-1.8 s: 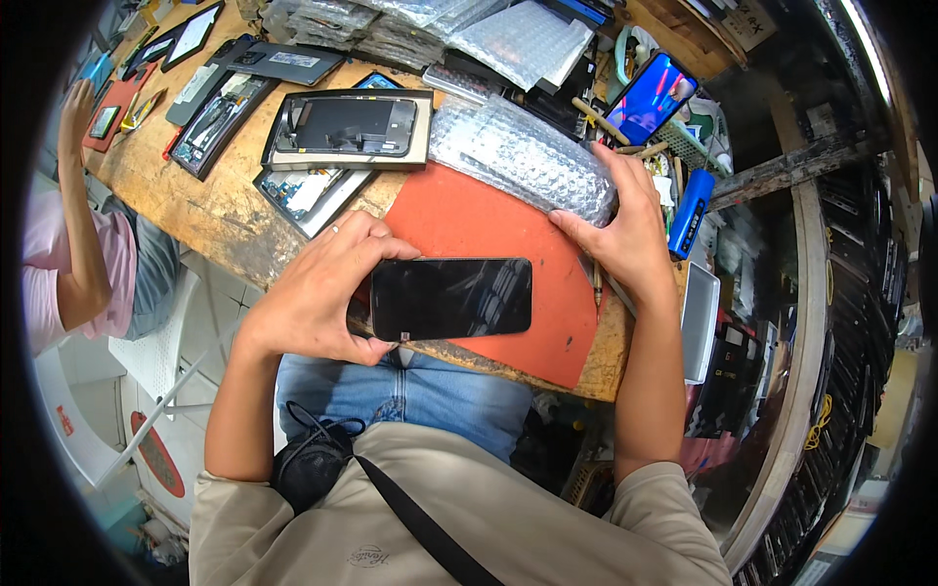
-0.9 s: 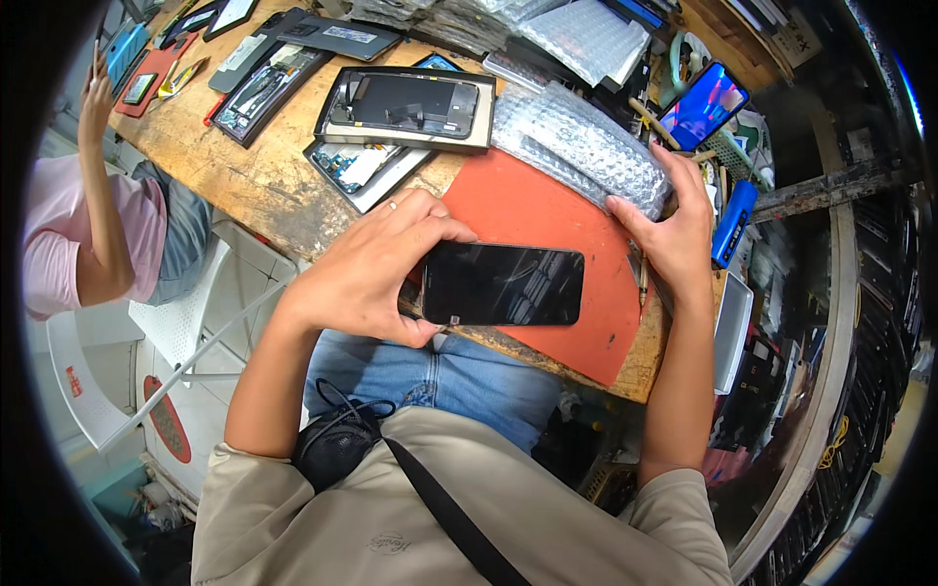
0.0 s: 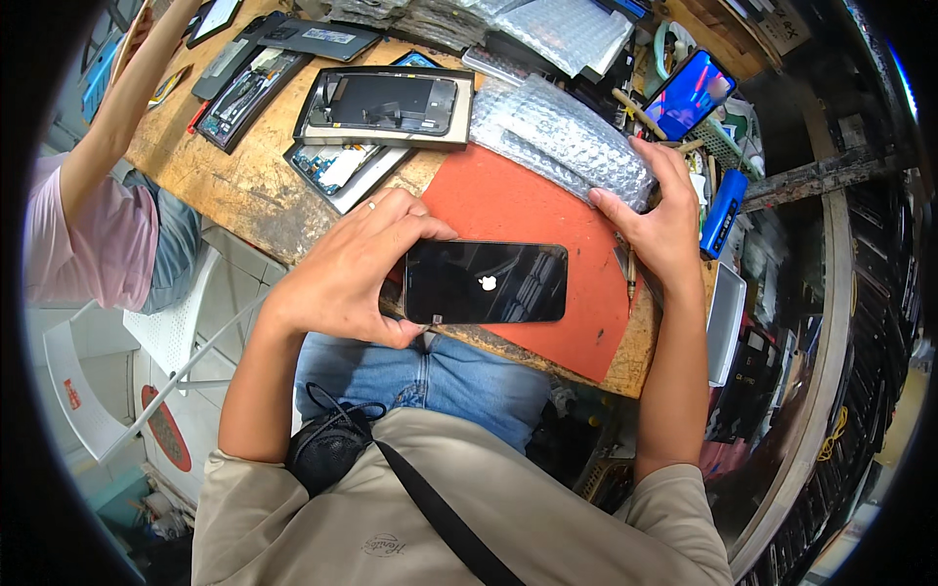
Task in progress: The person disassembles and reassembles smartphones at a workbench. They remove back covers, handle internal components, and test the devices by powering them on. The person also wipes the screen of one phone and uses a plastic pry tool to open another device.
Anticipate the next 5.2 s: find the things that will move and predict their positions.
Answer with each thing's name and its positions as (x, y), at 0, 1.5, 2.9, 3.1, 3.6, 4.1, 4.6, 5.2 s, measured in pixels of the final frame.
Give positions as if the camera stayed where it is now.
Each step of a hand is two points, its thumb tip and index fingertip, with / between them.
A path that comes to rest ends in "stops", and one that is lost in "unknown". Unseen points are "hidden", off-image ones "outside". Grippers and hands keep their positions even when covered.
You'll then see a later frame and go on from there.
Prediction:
left hand: (404, 322)/(440, 241) (404, 303)/(425, 195) (419, 314)/(456, 202) (421, 313)/(458, 203) (420, 314)/(457, 203) (424, 312)/(459, 208) (423, 313)/(457, 220) (434, 311)/(465, 226)
right hand: (597, 196)/(633, 143) (607, 197)/(650, 127) (585, 204)/(628, 144) (590, 201)/(635, 134) (591, 203)/(639, 133) (595, 199)/(648, 124) (593, 200)/(638, 123) (590, 210)/(626, 129)

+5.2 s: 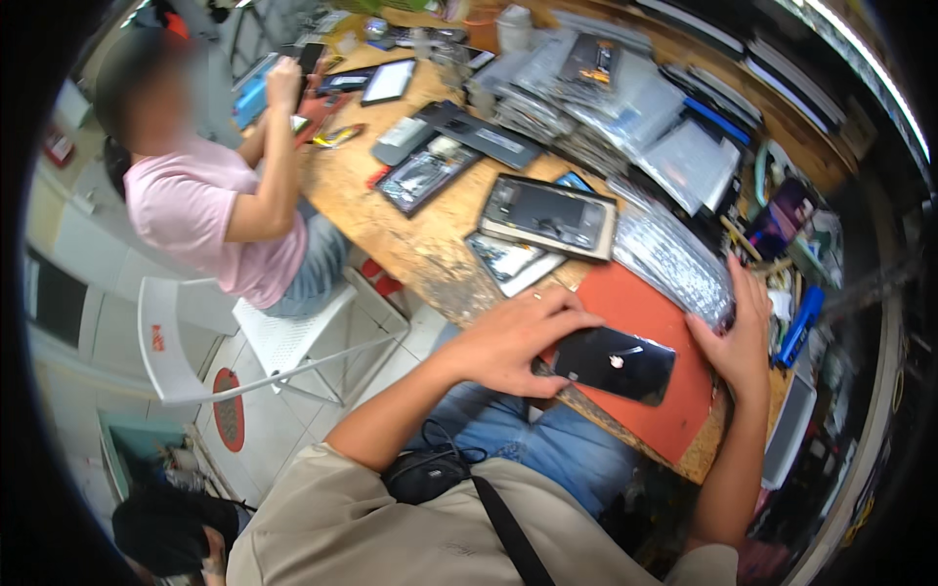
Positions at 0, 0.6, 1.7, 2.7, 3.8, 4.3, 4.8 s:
left hand: (560, 384)/(599, 321) (571, 381)/(608, 322) (545, 383)/(582, 320) stops
right hand: (695, 321)/(731, 252) (696, 321)/(730, 265) (685, 320)/(714, 268) (675, 320)/(710, 268) (679, 322)/(714, 269) stops

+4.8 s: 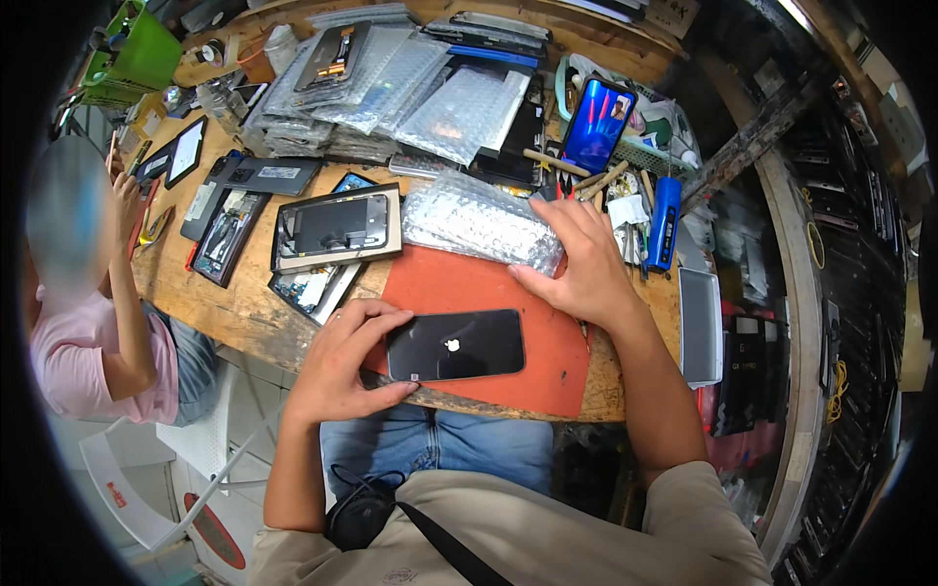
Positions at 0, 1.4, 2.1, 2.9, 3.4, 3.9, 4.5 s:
left hand: (410, 390)/(410, 316) (410, 390)/(408, 317) (412, 388)/(410, 314) (411, 390)/(404, 294) (411, 389)/(405, 302) (412, 388)/(406, 304) (426, 380)/(417, 293)
right hand: (519, 270)/(535, 202) (523, 262)/(540, 194) (558, 216)/(564, 219) (539, 232)/(550, 236) (537, 246)/(543, 246) (536, 284)/(544, 280) (543, 271)/(549, 264)

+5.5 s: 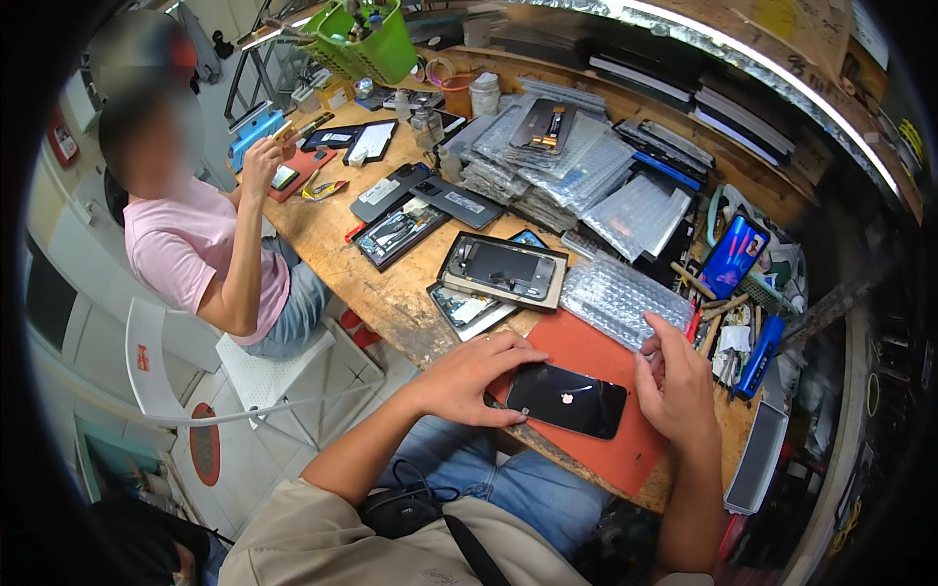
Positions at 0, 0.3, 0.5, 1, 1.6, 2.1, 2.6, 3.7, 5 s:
left hand: (521, 419)/(548, 356) (517, 420)/(556, 363) (530, 416)/(571, 361) (527, 422)/(574, 368) (526, 427)/(571, 361) (526, 424)/(570, 366) (517, 435)/(561, 374) (502, 426)/(547, 366) unknown
right hand: (642, 360)/(648, 318) (649, 351)/(649, 324) (672, 341)/(671, 326) (669, 341)/(667, 331) (671, 345)/(670, 336) (662, 349)/(660, 340) (647, 358)/(645, 350) (628, 360)/(630, 353) (644, 357)/(645, 349)

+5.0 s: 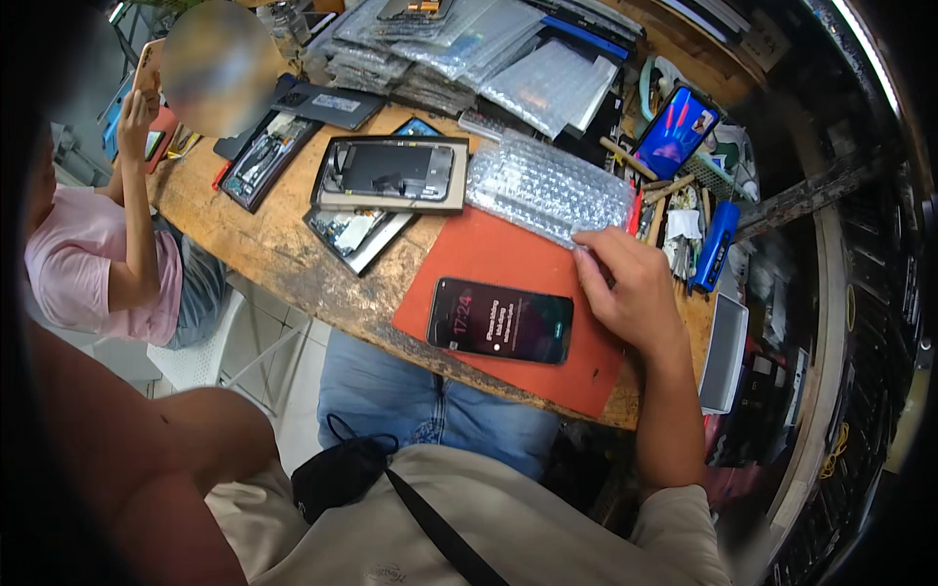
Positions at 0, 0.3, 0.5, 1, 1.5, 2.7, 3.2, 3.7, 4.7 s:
right hand: (583, 252)/(582, 243) (587, 248)/(588, 239) (586, 261)/(587, 251) (593, 247)/(593, 239) (591, 380)/(584, 335) (541, 401)/(556, 357) (482, 409)/(493, 353) (550, 380)/(577, 327) (433, 404)/(441, 338)

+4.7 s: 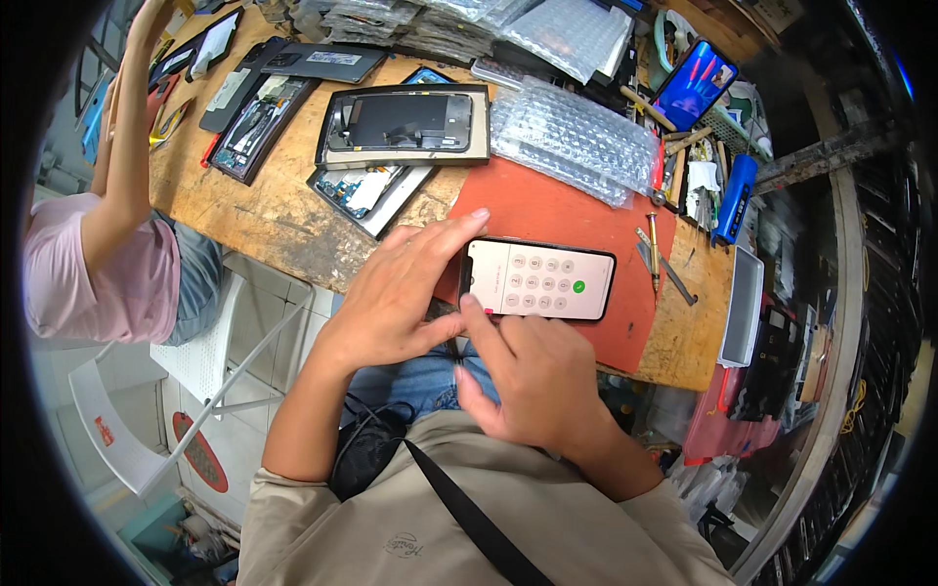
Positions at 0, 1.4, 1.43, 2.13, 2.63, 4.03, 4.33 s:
right hand: (466, 373)/(470, 301) (471, 323)/(490, 251) (468, 327)/(485, 255) (547, 354)/(575, 289) (556, 348)/(587, 287) (525, 370)/(557, 303) (478, 355)/(515, 280)

